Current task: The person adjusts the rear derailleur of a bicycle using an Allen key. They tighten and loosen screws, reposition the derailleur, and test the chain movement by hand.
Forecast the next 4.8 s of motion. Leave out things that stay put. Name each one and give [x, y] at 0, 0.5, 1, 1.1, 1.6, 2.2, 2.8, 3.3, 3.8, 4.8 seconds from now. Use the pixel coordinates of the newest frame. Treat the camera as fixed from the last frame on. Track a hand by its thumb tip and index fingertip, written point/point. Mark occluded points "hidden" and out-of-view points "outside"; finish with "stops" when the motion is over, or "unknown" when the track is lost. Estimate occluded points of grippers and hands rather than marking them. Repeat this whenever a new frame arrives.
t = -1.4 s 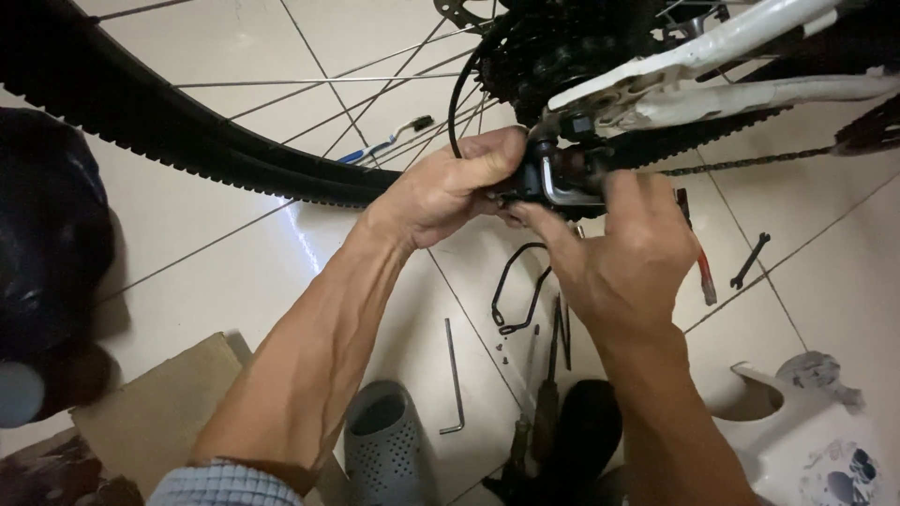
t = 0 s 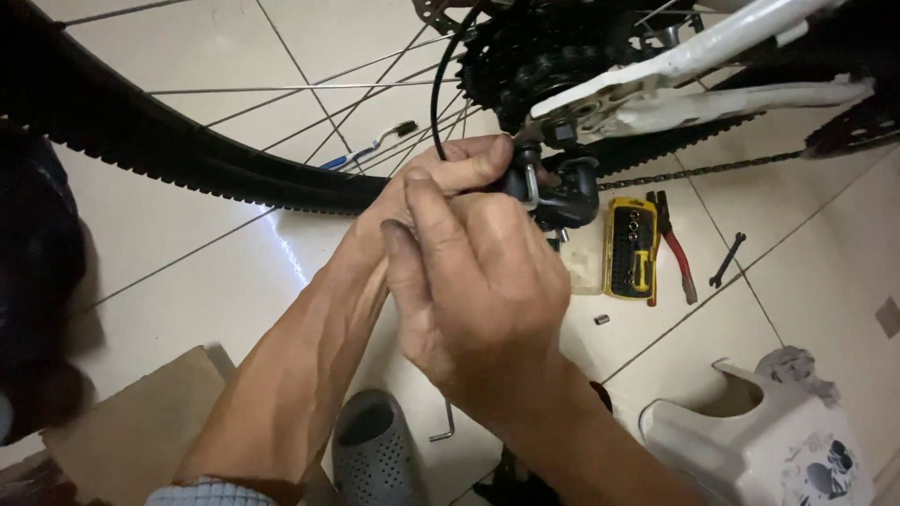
silver Z-shaped Allen key: [529, 205] [522, 206] [536, 198] [533, 200] [489, 224] [520, 230] [524, 220] [534, 205] [505, 237] [480, 227]
left hand: [508, 146]/[539, 158] [519, 141]/[549, 167] [518, 138]/[546, 172] [523, 137]/[549, 172] [518, 145]/[536, 174] [521, 145]/[537, 161] [518, 146]/[533, 162] [517, 146]/[531, 162] [519, 147]/[534, 166] [515, 151]/[517, 187]
right hand: [389, 226]/[419, 176] [413, 222]/[417, 208] [417, 211]/[403, 211] [413, 213]/[402, 207] [452, 269]/[435, 261] [509, 244]/[520, 240] [516, 222]/[524, 205] [528, 204]/[531, 208] [530, 216]/[529, 220] [529, 199]/[528, 212]

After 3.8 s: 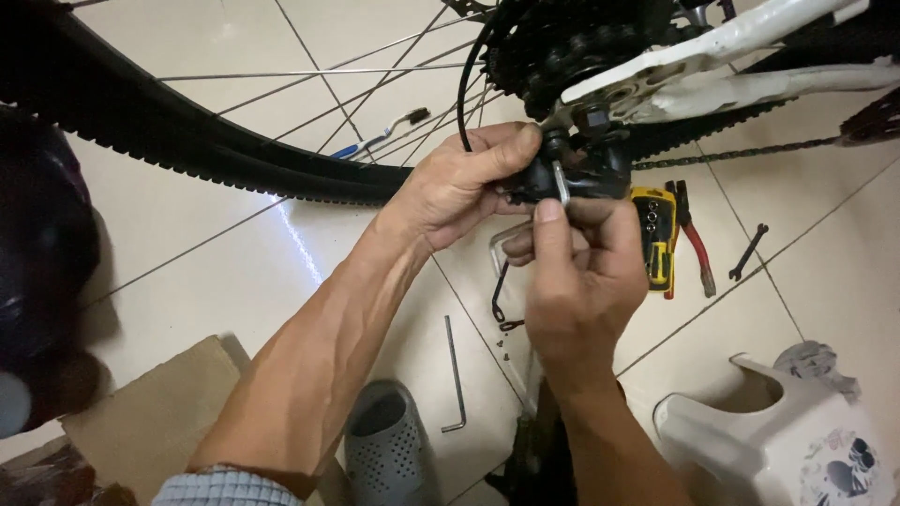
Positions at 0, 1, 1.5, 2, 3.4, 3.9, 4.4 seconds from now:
silver Z-shaped Allen key: [526, 226] [499, 215] [528, 240] [464, 366] [470, 373] stops
black rear derailleur: [574, 169] [577, 162] [572, 170] [560, 175] [535, 186] [533, 182] [540, 181]
short black bolt: [555, 142] [556, 143] [550, 148] hidden [308, 411] stops
left hand: [540, 131]/[555, 152] [537, 135]/[537, 173] [537, 138]/[544, 164] [548, 132]/[557, 160] [568, 134]/[516, 135] [565, 136]/[541, 124] [549, 207]/[527, 163]
right hand: [552, 204]/[550, 209] [550, 186]/[549, 200] [543, 221]/[544, 229] [460, 326]/[473, 327] [560, 169]/[580, 127] [573, 141]/[580, 149] [574, 141]/[578, 142]

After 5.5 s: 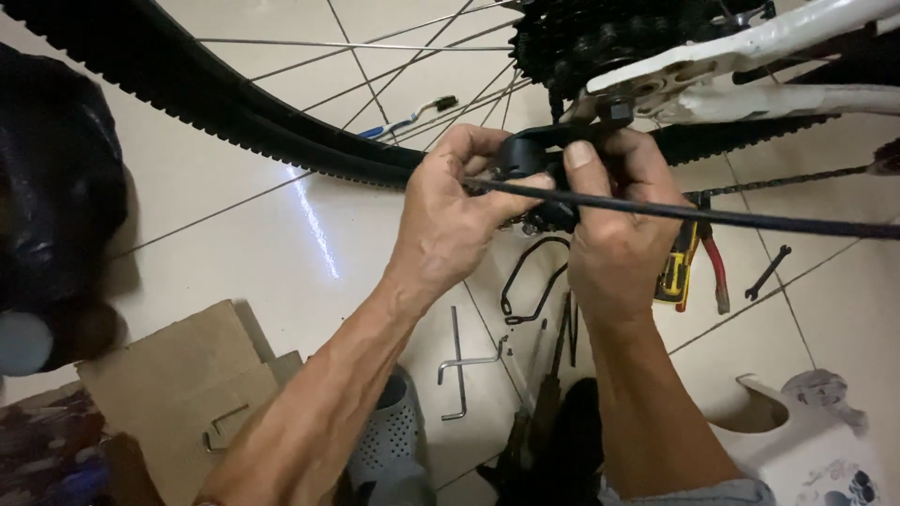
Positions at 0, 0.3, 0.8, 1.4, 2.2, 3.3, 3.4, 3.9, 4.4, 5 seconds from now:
black rear derailleur: [543, 174] [554, 191] [537, 196] [526, 194] [531, 179] [552, 175] [553, 178] [554, 182] [554, 182] [548, 174]
left hand: [550, 185]/[520, 150] [555, 136]/[553, 151] [552, 124]/[553, 168] [550, 130]/[545, 159] [551, 120]/[547, 145] [575, 115]/[560, 148] [577, 114]/[561, 149] [580, 114]/[557, 140] [572, 104]/[559, 146] [562, 104]/[574, 134]
right hand: [577, 148]/[574, 145] [581, 147]/[580, 141] [568, 158]/[568, 141] [555, 162]/[571, 147] [547, 223]/[588, 139] [563, 204]/[609, 131] [582, 184]/[611, 133] [584, 144]/[601, 130] [587, 131]/[603, 123] [587, 128]/[597, 118]

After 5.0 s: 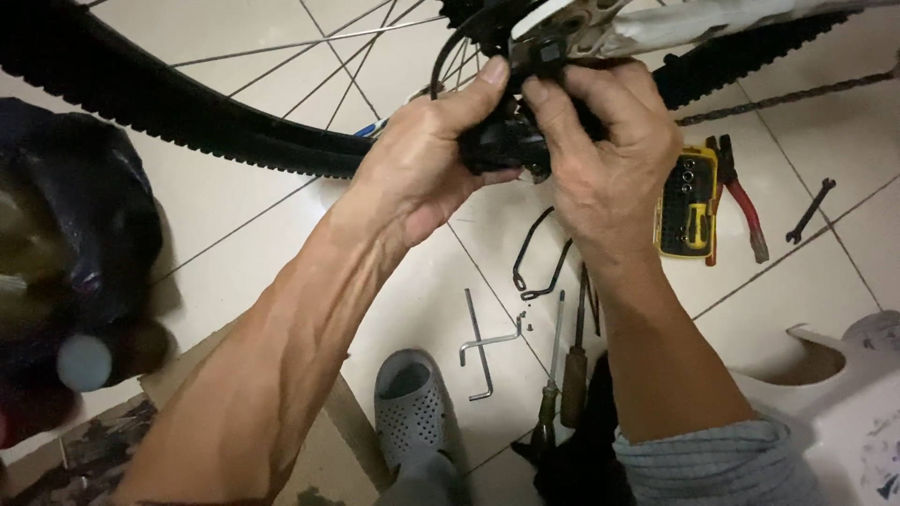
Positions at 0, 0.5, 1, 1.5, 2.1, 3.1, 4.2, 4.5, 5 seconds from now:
black rear derailleur: [509, 138] [536, 127] [535, 131] [526, 141] [501, 155] [510, 159] [525, 147] [548, 146] [544, 141]
left hand: [503, 62]/[531, 92] [508, 59]/[521, 99] [506, 65]/[524, 109] [498, 74]/[517, 93] [478, 90]/[479, 118] [529, 92]/[483, 133] [536, 73]/[501, 123] [543, 71]/[516, 119] [537, 83]/[503, 132]
right hand: [540, 83]/[550, 71] [546, 175]/[575, 83] [531, 192]/[577, 81] [474, 166]/[520, 143] [482, 201]/[549, 144] [544, 188]/[571, 122] [451, 187]/[515, 139] [491, 208]/[611, 119] [548, 158]/[560, 122]

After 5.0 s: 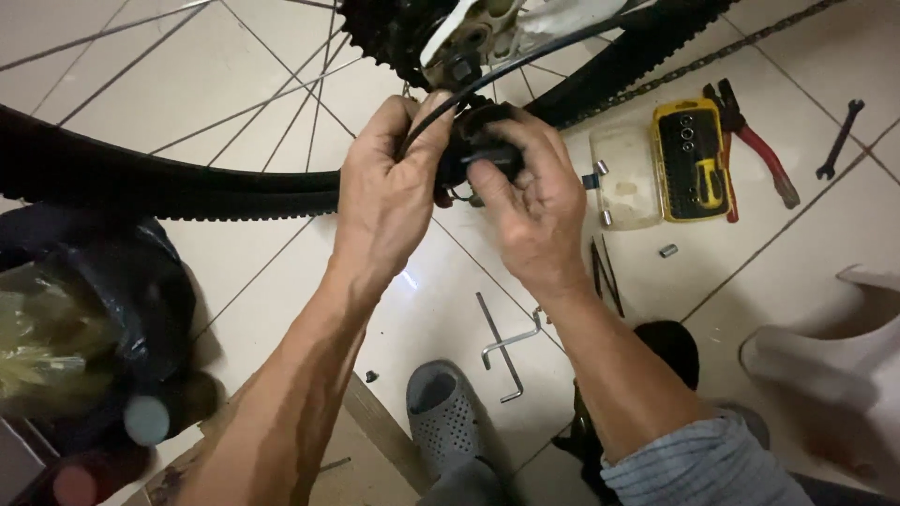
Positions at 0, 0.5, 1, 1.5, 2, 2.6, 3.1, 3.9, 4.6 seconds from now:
black rear derailleur: [471, 152] [463, 159] [462, 157] [454, 160] [458, 162] [447, 154] [442, 161] [429, 167] [445, 161]
left hand: [444, 101]/[425, 154] [420, 103]/[454, 138] [381, 127]/[424, 134] [367, 141]/[421, 143] [381, 160]/[442, 143] [393, 127]/[425, 151] [440, 115]/[444, 129] [435, 112]/[431, 139] [427, 111]/[437, 125]
right hand: [482, 167]/[488, 128] [485, 164]/[490, 132] [475, 168]/[486, 132] [466, 176]/[478, 133] [468, 169]/[481, 127] [455, 179]/[481, 135] [445, 185]/[471, 137] [424, 193]/[463, 154] [431, 194]/[477, 136]

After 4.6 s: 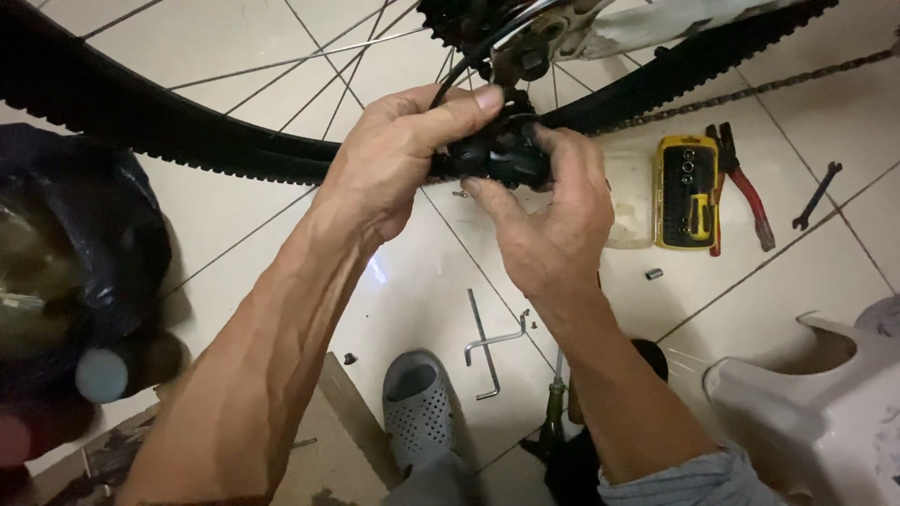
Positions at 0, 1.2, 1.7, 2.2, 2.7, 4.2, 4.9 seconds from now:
black rear derailleur: [498, 152] [523, 157] [508, 158] [490, 165] [500, 165] [524, 136] [526, 138]
left hand: [499, 98]/[499, 114] [481, 188]/[498, 148] [473, 185]/[487, 139] [452, 185]/[476, 142] [446, 170]/[464, 134] [485, 107]/[488, 90] [485, 110]/[484, 90]
right hand: [474, 182]/[529, 133] [509, 186]/[544, 139] [508, 186]/[552, 142] [490, 189]/[526, 143] [492, 190]/[534, 146] [498, 163]/[553, 125] [491, 162]/[547, 129]

